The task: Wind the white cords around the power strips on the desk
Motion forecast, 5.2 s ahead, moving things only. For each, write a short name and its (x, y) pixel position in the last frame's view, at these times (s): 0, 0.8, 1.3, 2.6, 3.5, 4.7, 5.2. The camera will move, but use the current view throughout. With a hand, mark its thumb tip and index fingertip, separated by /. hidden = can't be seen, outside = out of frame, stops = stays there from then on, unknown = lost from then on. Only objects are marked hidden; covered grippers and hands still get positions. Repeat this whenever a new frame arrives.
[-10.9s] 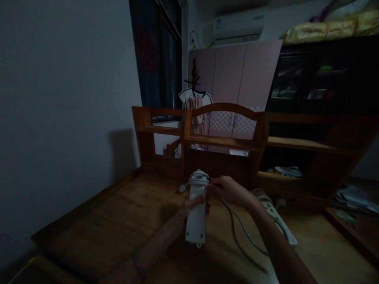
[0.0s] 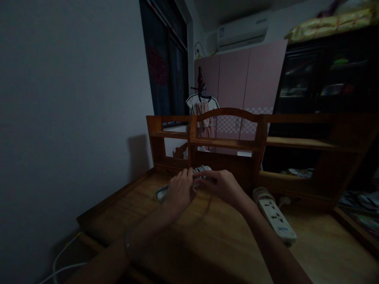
white power strip with cord: (185, 183) (186, 168) (188, 169) (193, 188) (192, 195) (202, 237) (204, 231)
left hand: (193, 185)/(195, 172) (198, 166)/(198, 148) (203, 164)/(201, 145) unknown
right hand: (199, 182)/(197, 175) (205, 170)/(215, 150) (209, 167)/(217, 149) (201, 176)/(197, 173) (206, 186)/(212, 192) (218, 222)/(213, 223) (205, 211)/(208, 207)

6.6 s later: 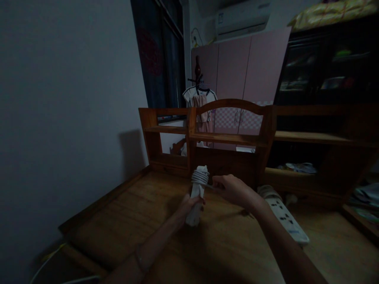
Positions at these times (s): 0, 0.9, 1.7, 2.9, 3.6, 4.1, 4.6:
white power strip with cord: (197, 196) (196, 194) (195, 195) (195, 216) (205, 241) (199, 213) (196, 189)
left hand: (202, 199)/(199, 191) (202, 193)/(193, 183) (200, 193)/(196, 184) (190, 220)/(205, 230) (196, 250)/(205, 241) (209, 212)/(211, 202) (199, 200)/(193, 185)
right hand: (218, 190)/(216, 189) (214, 184)/(214, 184) (209, 184)/(210, 186) (221, 219)/(217, 213) (205, 218)/(206, 206) (208, 188)/(210, 190) (212, 193)/(217, 197)

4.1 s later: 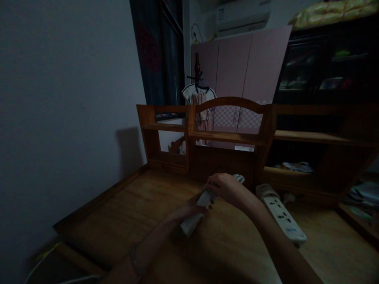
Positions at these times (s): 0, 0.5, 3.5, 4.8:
white power strip with cord: (198, 211) (195, 187) (194, 187) (202, 194)
left hand: (208, 211)/(210, 200) (197, 198)/(192, 184) unknown
right hand: (208, 186)/(209, 189) (211, 191)/(216, 195) (187, 188)/(192, 180) (202, 179)/(196, 187)

